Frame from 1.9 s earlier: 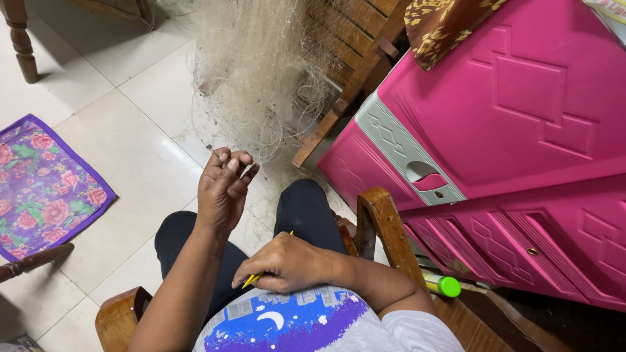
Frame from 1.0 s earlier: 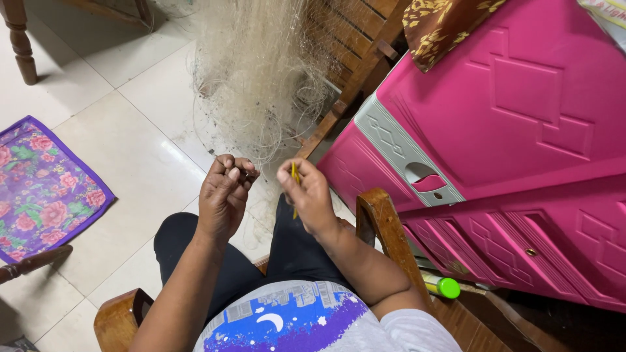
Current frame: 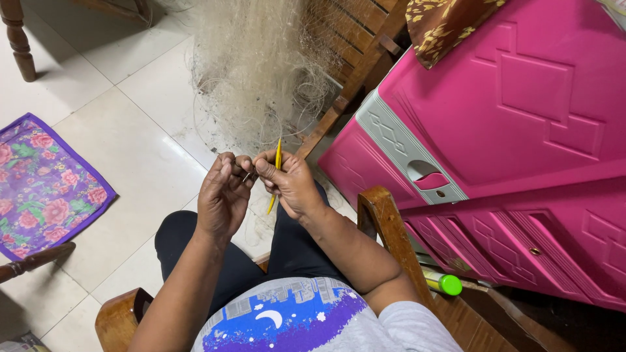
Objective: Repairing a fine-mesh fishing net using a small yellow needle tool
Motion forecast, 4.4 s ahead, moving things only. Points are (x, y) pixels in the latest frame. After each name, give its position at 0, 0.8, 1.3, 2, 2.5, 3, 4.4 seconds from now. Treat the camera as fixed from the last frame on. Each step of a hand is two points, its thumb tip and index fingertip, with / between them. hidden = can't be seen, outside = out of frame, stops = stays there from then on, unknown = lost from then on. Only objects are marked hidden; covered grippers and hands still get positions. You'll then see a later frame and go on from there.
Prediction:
yellow netting needle: (277, 175) (289, 183) (283, 185) (274, 255) (299, 193) (295, 185) (273, 238)
left hand: (228, 165)/(229, 163) (220, 165)/(224, 163) (221, 165)/(222, 164) (237, 181)/(221, 165) (237, 181)/(220, 167) (231, 182)/(214, 166) (242, 181)/(220, 166)
right hand: (257, 162)/(258, 162) (263, 174)/(266, 169) (261, 179)/(264, 175) (252, 270)/(222, 265) (264, 191)/(264, 186) (261, 181)/(258, 176) (243, 258)/(227, 250)

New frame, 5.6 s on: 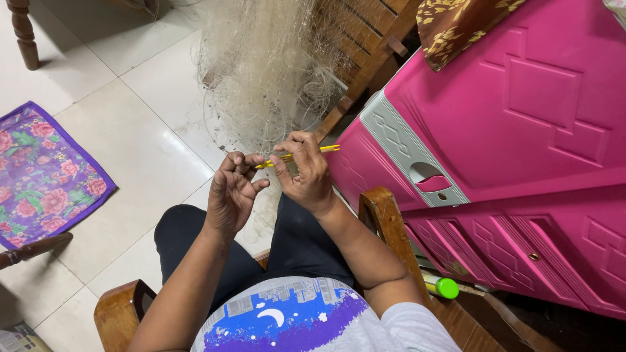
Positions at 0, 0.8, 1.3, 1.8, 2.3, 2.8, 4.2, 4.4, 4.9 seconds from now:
yellow netting needle: (296, 156) (269, 172) (298, 167) (334, 191) (282, 235) (303, 129) (238, 249) (257, 261) (285, 237)
left hand: (215, 173)/(238, 163) (204, 178)/(248, 162) (258, 176)/(235, 162) (249, 174)/(232, 161) (268, 161)/(238, 156) (247, 149)/(231, 153) (231, 149)/(225, 156) (219, 148)/(216, 153) (203, 142)/(208, 148)
right hand: (273, 155)/(276, 150) (258, 179)/(253, 176) (281, 174)/(286, 152) (296, 191)/(287, 190) (246, 243)/(229, 240) (274, 139)/(260, 127) (230, 288)/(219, 286) (251, 265)/(248, 257) (261, 229)/(251, 228)

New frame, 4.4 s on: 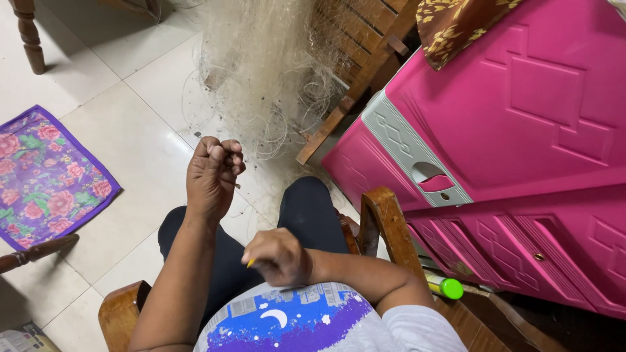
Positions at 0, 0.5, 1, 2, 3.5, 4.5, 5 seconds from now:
yellow netting needle: (256, 261) (284, 237) (297, 224) (285, 248) (300, 229) (288, 182) (275, 177)
left hand: (219, 149)/(215, 154) (202, 143)/(207, 149) (195, 143)/(207, 147) (214, 147)/(220, 148) (202, 165)/(179, 156) (170, 153)/(212, 163) (189, 157)/(206, 171)
right hand: (251, 265)/(247, 257) (260, 230)/(250, 228) (281, 216)/(275, 196) (260, 257)/(243, 247) (275, 229)/(268, 222) (267, 179)/(258, 172) (245, 167)/(249, 166)

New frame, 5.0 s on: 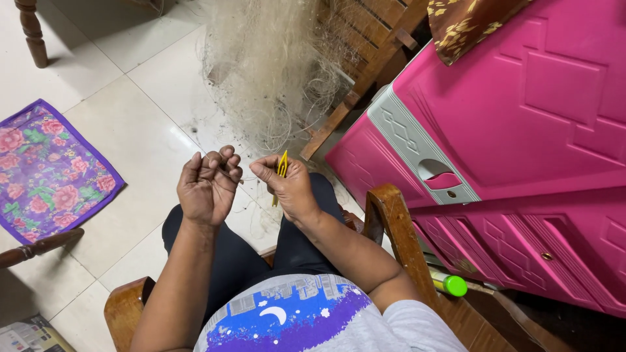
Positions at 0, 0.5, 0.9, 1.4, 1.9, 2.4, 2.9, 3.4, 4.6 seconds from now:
yellow netting needle: (281, 174) (270, 178) (273, 177) (265, 184) (263, 181) (248, 167) (245, 166) (239, 170) (264, 235)
left hand: (194, 153)/(211, 167) (209, 160)/(215, 168) (218, 164)/(210, 165) (231, 176)/(230, 186) (220, 167)/(224, 170) (204, 163)/(210, 166) (199, 171)/(206, 173) (202, 173)/(208, 176) (210, 155)/(193, 168)
right hand: (251, 164)/(255, 163) (235, 173)/(239, 171) (243, 177)/(246, 175) (235, 186)/(237, 185) (238, 184)/(238, 176) (253, 169)/(244, 158) (247, 165)/(239, 160) (236, 177)/(236, 173) (248, 235)/(239, 233)

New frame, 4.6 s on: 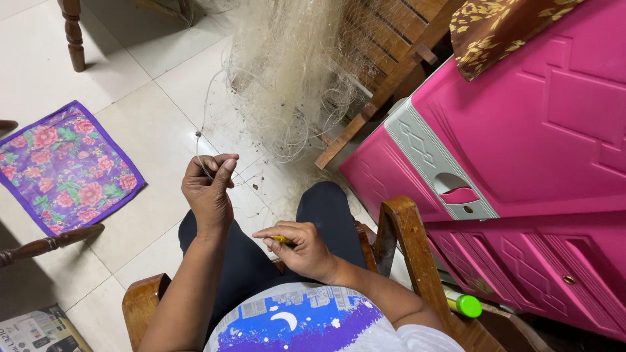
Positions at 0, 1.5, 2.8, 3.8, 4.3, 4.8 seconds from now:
yellow netting needle: (280, 239) (286, 227) (182, 69) (208, 163) (282, 221) (279, 240)
fine-mesh fishing net: (291, 72) (295, 66) (291, 37) (280, 59) (288, 50) (286, 56)
left hand: (232, 158)/(215, 170) (221, 152)/(197, 161) (197, 137)/(171, 157) (195, 133)/(173, 157) (202, 127)/(177, 145) (223, 144)/(196, 156)
right hand: (264, 238)/(255, 235) (281, 230)/(270, 218) (191, 101)/(200, 113) (202, 203)/(220, 205) (272, 199)/(270, 188) (255, 233)/(244, 230)

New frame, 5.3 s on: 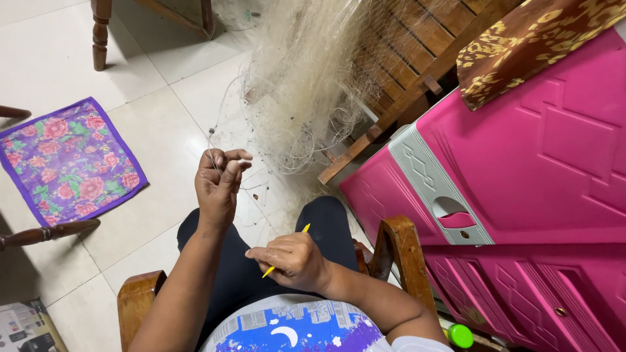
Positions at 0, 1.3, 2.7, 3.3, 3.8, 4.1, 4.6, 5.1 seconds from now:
yellow netting needle: (287, 250) (317, 239) (325, 237) (314, 227) (315, 147) (305, 150) (281, 163) (261, 245)
left hand: (235, 162)/(222, 165) (207, 157)/(216, 163) (234, 164)/(216, 158) (274, 172)/(241, 180) (263, 164)/(240, 176) (261, 163)/(243, 174) (260, 165)/(244, 172) (258, 161)/(234, 168)
right hand: (258, 256)/(250, 252) (298, 236)/(290, 235) (306, 234)/(299, 232) (285, 251)/(271, 231) (286, 148)/(285, 142) (280, 150)/(280, 145) (259, 172)/(253, 169) (258, 263)/(250, 259)

